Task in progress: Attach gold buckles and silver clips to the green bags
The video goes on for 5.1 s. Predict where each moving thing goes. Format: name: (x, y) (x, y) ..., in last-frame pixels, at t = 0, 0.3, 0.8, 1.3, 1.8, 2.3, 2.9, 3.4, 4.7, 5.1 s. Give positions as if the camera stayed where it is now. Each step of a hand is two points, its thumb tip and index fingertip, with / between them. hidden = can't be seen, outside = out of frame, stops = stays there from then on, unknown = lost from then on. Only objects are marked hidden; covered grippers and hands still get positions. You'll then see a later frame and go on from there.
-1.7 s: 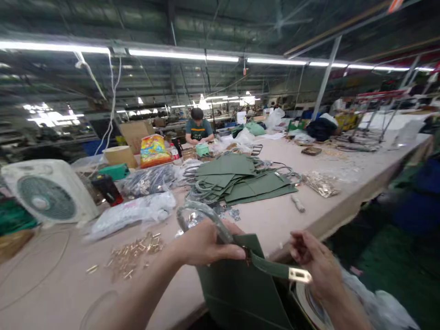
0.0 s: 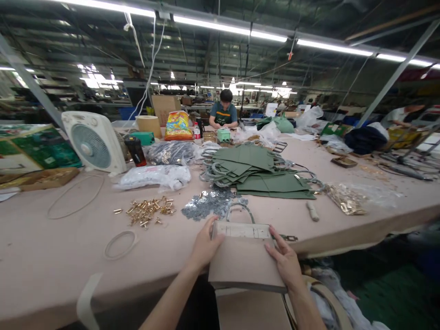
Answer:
green bag panel with beige backing, handle and strap: (246, 263) (242, 260) (242, 258) (246, 260) (243, 249) (237, 252) (240, 250) (241, 248) (247, 257) (250, 255)
small silver clip: hidden hidden hidden hidden hidden hidden hidden (215, 191) (263, 203) (260, 221)
left hand: (223, 235)/(219, 217) (220, 236)/(223, 223) (242, 244)/(240, 227) (244, 246)/(237, 229) (244, 246)/(237, 228) (242, 245)/(236, 227) (242, 244)/(236, 227) (243, 244)/(237, 228) (252, 236)/(257, 228) (264, 230)/(258, 224)

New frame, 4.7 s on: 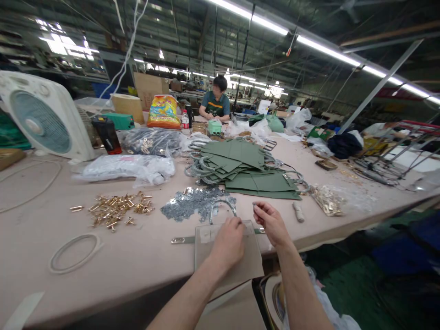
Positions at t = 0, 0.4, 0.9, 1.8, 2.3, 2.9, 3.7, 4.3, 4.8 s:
small silver clip: (255, 205) (250, 223) (251, 225) (247, 229) (246, 228) (244, 229) (244, 229) hidden hidden
left hand: (240, 240)/(246, 231) (253, 233)/(247, 227) (252, 231)/(251, 232) (254, 236)/(246, 226) (253, 238)/(247, 226) (234, 242)/(232, 228) stops
right hand: (256, 207)/(255, 205) (253, 220)/(251, 222) (254, 223)/(252, 224) (248, 226)/(248, 228) (248, 228)/(246, 228) (250, 214)/(249, 214) (215, 200)/(213, 199) (212, 204)/(213, 201) (211, 199)/(215, 199)

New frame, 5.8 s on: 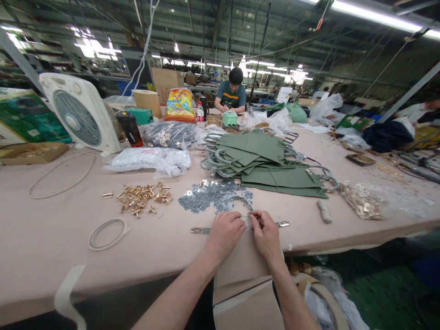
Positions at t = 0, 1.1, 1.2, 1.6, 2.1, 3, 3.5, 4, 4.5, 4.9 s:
small silver clip: (248, 215) (246, 217) (248, 218) (248, 225) (245, 226) stops
small silver clip: hidden hidden hidden hidden hidden hidden (242, 189) (243, 190) (242, 216) (239, 222)
left hand: (245, 226)/(245, 227) (241, 226)/(243, 228) (246, 235)/(244, 225) (250, 242)/(246, 221) (248, 243)/(246, 220) (248, 246)/(245, 222) (248, 244)/(245, 221) (248, 245)/(244, 220) (233, 242)/(228, 227) (225, 241)/(224, 233)
right hand: (253, 216)/(251, 216) (252, 219)/(249, 219) (253, 218)/(252, 218) (252, 224)/(248, 225) (247, 224)/(244, 227) (245, 195)/(243, 195) (243, 196)/(240, 192) (244, 190)/(245, 188) (243, 217)/(242, 216) (241, 224)/(239, 223)

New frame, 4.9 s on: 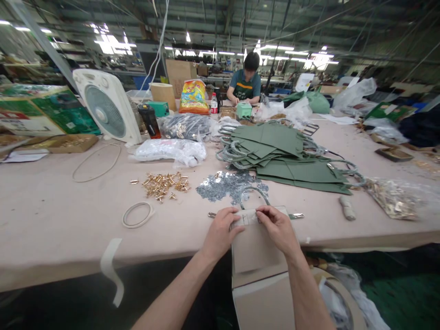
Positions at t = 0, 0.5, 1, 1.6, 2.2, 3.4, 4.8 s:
green bag panel with beige backing, handle and strap: (258, 250) (258, 250) (260, 253) (262, 254) (266, 247) stops
tape-wrapped pressing tool: (347, 207) (347, 207) (347, 207) (347, 207) (347, 207) hidden (285, 201)
small silver clip: (256, 212) (254, 213) (239, 220) (237, 224) (239, 220) stops
left hand: (243, 228)/(242, 221) (241, 225)/(242, 225) (247, 231)/(243, 215) (246, 231)/(244, 214) (244, 228)/(249, 212) (289, 234)/(284, 217) (287, 231)/(278, 209)
right hand: (259, 213)/(257, 212) (257, 214)/(254, 213) (244, 220)/(242, 223) (240, 218)/(237, 218) (295, 225)/(291, 219) unknown

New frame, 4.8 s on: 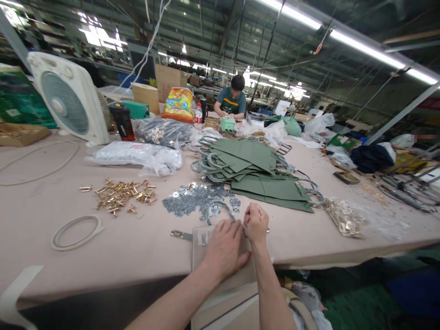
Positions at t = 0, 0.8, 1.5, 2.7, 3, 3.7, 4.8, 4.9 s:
tape-wrapped pressing tool: (250, 220) (249, 222) (249, 227) (249, 238) (243, 240) (238, 238) (230, 223) (230, 224)
left hand: (250, 253)/(245, 227) (252, 254)/(244, 227) (251, 255)/(244, 227) (226, 236)/(231, 236) (223, 237)/(228, 236) (222, 238)/(227, 238) (227, 245)/(226, 233) (227, 245)/(226, 234)
right hand: (252, 204)/(249, 215) (256, 203)/(251, 214) (259, 210)/(256, 224) (263, 223)/(256, 234) (257, 225)/(249, 238) (248, 224)/(242, 237) (232, 201)/(230, 213) (231, 201)/(229, 214)

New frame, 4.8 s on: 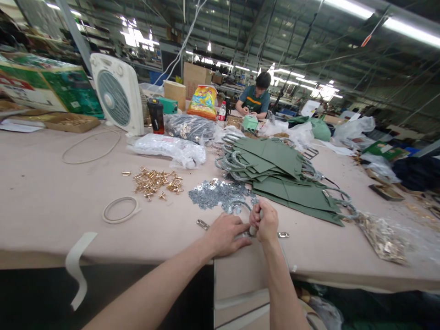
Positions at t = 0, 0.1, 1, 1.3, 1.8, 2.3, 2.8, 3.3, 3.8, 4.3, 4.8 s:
tape-wrapped pressing tool: (256, 223) (256, 224) (259, 230) (263, 227) (259, 229) (263, 244) (255, 240) (250, 229) (252, 225) (254, 227) (256, 229)
left hand: (251, 244)/(249, 232) (252, 243)/(249, 232) (255, 250)/(249, 232) (255, 250)/(250, 232) (255, 251)/(250, 232) (247, 235)/(254, 227) (247, 234)/(251, 231) (249, 247)/(247, 235) (253, 250)/(247, 234) stops
right hand: (261, 200)/(257, 212) (260, 201)/(256, 213) (266, 211)/(261, 225) (267, 210)/(263, 225) (269, 212)/(266, 228) (278, 230)/(272, 245) (266, 231)/(259, 244) (252, 213)/(250, 228) (256, 203)/(252, 217) (256, 209)/(255, 224) (261, 212)/(255, 228)

